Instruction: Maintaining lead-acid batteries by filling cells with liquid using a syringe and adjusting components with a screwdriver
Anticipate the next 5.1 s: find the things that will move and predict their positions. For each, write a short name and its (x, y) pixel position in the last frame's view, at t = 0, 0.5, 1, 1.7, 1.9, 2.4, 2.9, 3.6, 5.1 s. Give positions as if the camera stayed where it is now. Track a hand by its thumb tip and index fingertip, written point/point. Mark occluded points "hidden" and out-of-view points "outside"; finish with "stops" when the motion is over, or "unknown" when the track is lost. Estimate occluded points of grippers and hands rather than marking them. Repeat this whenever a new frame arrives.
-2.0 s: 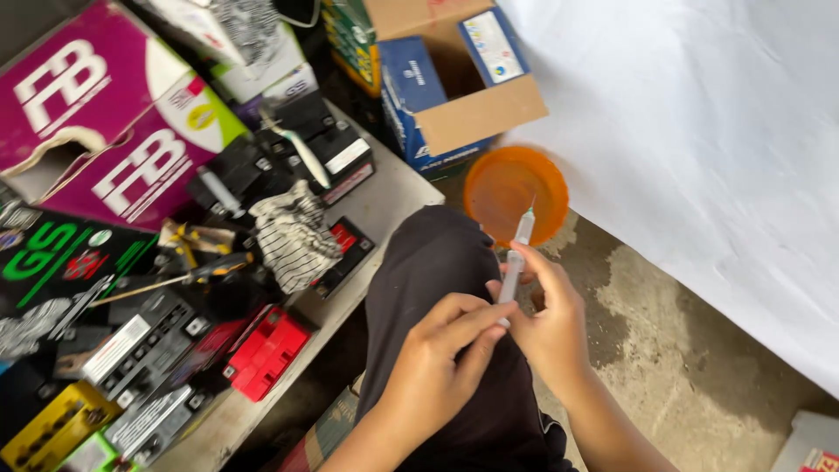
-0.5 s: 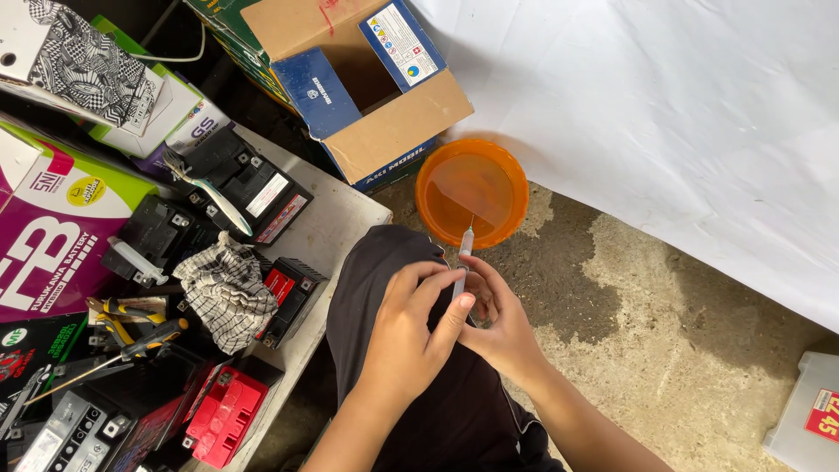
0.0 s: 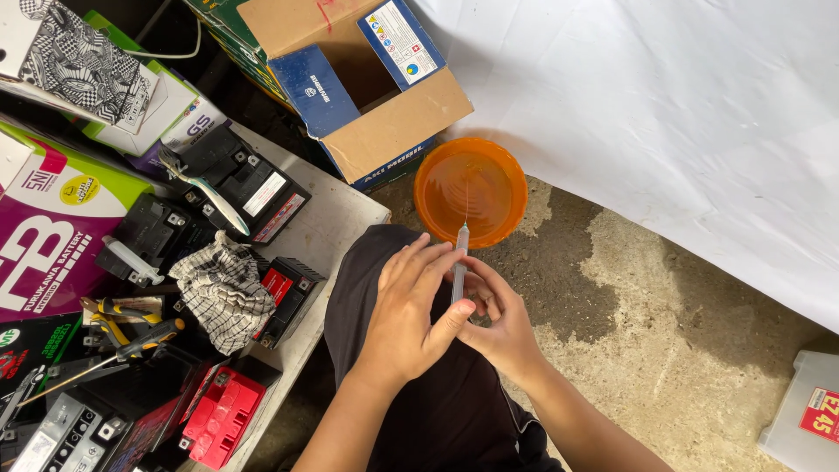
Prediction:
left hand: (475, 305)/(462, 251) (414, 252)/(420, 236) (410, 252)/(418, 241) stops
right hand: (444, 322)/(463, 259) (443, 319)/(457, 259) (447, 310)/(454, 255) (446, 302)/(453, 254) (444, 300)/(451, 252) (443, 295)/(452, 250) (438, 292)/(451, 247) (437, 287)/(451, 249) (441, 278)/(453, 249)

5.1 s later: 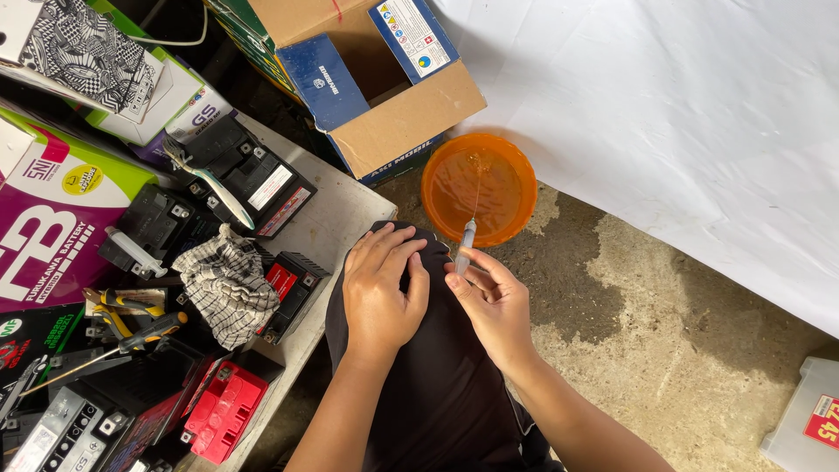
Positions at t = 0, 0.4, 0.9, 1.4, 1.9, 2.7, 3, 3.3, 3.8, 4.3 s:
clear plastic syringe: (465, 245) (469, 245) (471, 243) (471, 244) (472, 243) (477, 220) (392, 249) (226, 265) outside outside
small black battery with white QR label: (68, 431) (68, 431) (68, 431) (68, 431) (68, 431) (68, 431) (68, 431) (68, 431) (68, 431) (107, 421)
left hand: (414, 252)/(426, 241) (414, 252)/(426, 241) (413, 253)/(425, 241) (415, 253)/(426, 242) (414, 254)/(426, 243) (419, 299)/(418, 264) (414, 366)/(402, 321) (370, 438)/(368, 398) outside (175, 436)/(25, 426)
right hand: (447, 276)/(460, 246) (451, 276)/(463, 249) (451, 274)/(465, 250) (452, 272)/(465, 250) (452, 271)/(464, 254) (480, 250)/(491, 221) (413, 260)/(407, 225) (251, 238)/(221, 210) outside outside

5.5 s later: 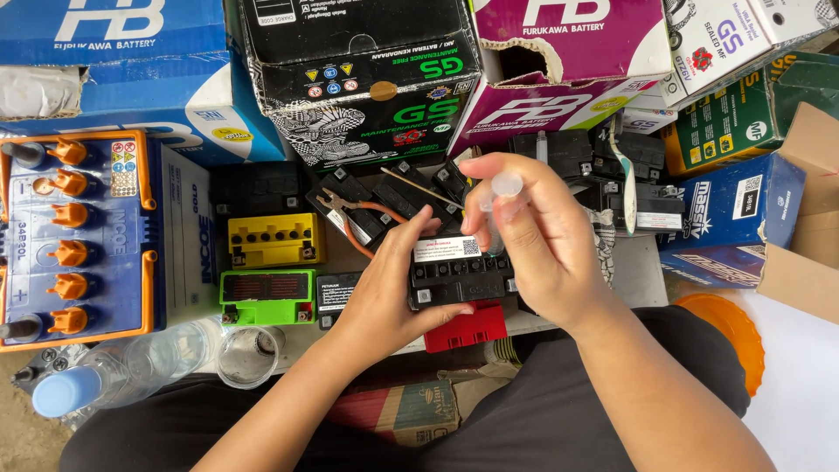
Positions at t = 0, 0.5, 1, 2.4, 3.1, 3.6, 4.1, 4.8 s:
clear plastic syringe: (498, 212) (480, 222) (502, 200) (509, 195) (526, 193) (559, 203) (554, 207) (543, 204)
left hand: (468, 315)/(426, 210) (468, 314)/(429, 232) (468, 311)/(431, 229) (464, 310)/(427, 230) (463, 308)/(425, 232) (463, 310)/(424, 232) (446, 305)/(434, 223) (501, 229)/(530, 220)
right hand: (501, 201)/(469, 170) (478, 228)/(455, 216) (515, 189)/(487, 190) (534, 170)/(498, 180) (567, 163)/(528, 168) (630, 181)/(579, 170) (608, 186)/(565, 175) (580, 182)/(551, 165)

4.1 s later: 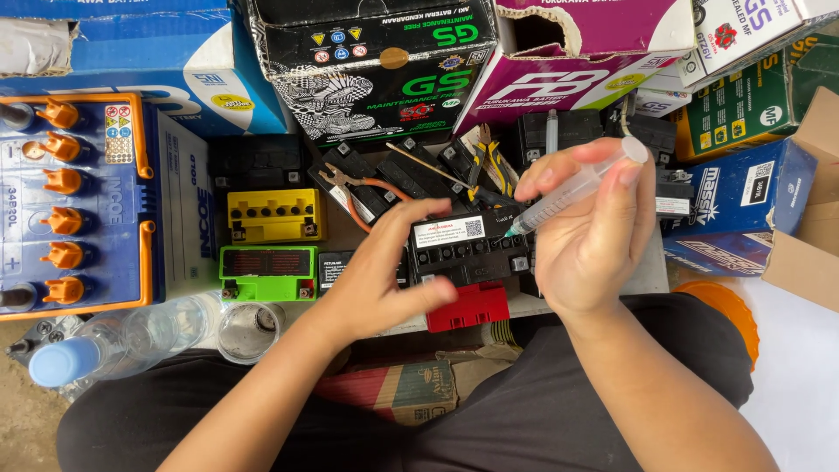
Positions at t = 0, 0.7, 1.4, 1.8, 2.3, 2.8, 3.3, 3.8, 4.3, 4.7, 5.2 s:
clear plastic syringe: (572, 191) (559, 189) (556, 184) (548, 180) (550, 176) (547, 195) (528, 206) (522, 203) (527, 186) stops
left hand: (453, 290)/(443, 206) (513, 214)/(544, 205) (516, 212)/(543, 204) (510, 209)/(537, 207) (508, 208)/(537, 204) (500, 222)/(530, 208) (491, 232)/(520, 213) (487, 230)/(515, 215) (492, 221)/(516, 213) stops
right hand: (632, 170)/(585, 158) (601, 165)/(570, 147) (600, 151)/(573, 133) (593, 141)/(565, 123) (594, 131)/(565, 112) (576, 174)/(548, 148) (540, 200)/(520, 173) (534, 192)/(513, 171) (550, 161)/(523, 144) (551, 155)/(530, 136) (561, 150)/(532, 132)

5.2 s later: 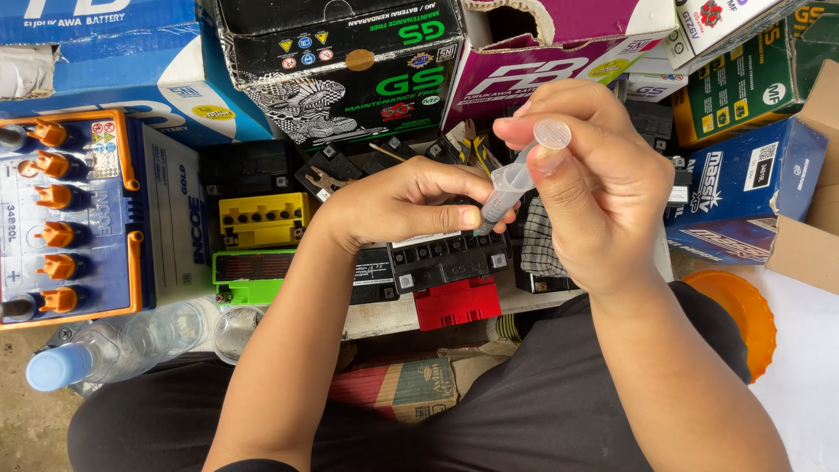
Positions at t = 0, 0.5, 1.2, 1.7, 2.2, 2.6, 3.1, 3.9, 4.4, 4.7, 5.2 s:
clear plastic syringe: (511, 184) (516, 180) (537, 193) (541, 208) (541, 199) (547, 193) stops
right hand: (530, 149)/(504, 133) (541, 145)/(516, 126) (575, 168)/(550, 152) (582, 186)/(564, 181) (584, 167)/(565, 158) (597, 154)/(575, 147) (601, 147)/(576, 141) (604, 142)/(584, 132) (613, 138)/(588, 128) (616, 142)/(598, 123) (621, 143)/(588, 132)

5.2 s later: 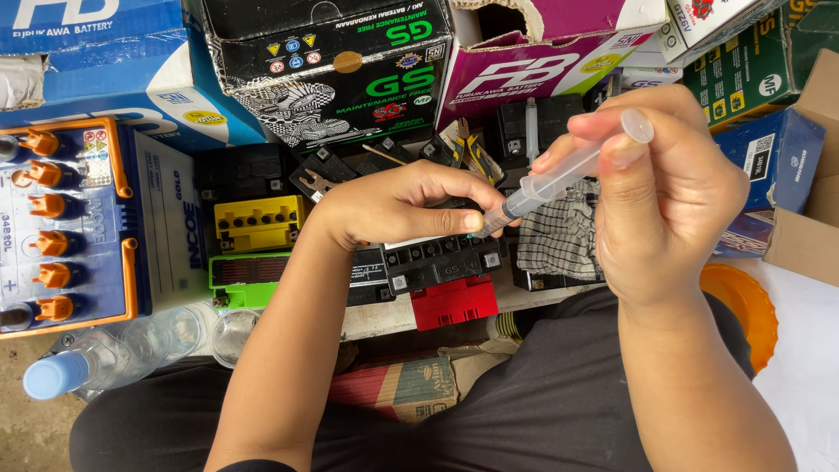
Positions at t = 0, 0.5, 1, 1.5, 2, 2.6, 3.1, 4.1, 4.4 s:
right hand: (616, 140)/(583, 129) (602, 148)/(575, 138) (603, 145)/(575, 136) (600, 139)/(579, 129) (608, 132)/(585, 120) (616, 128)/(588, 116) stops

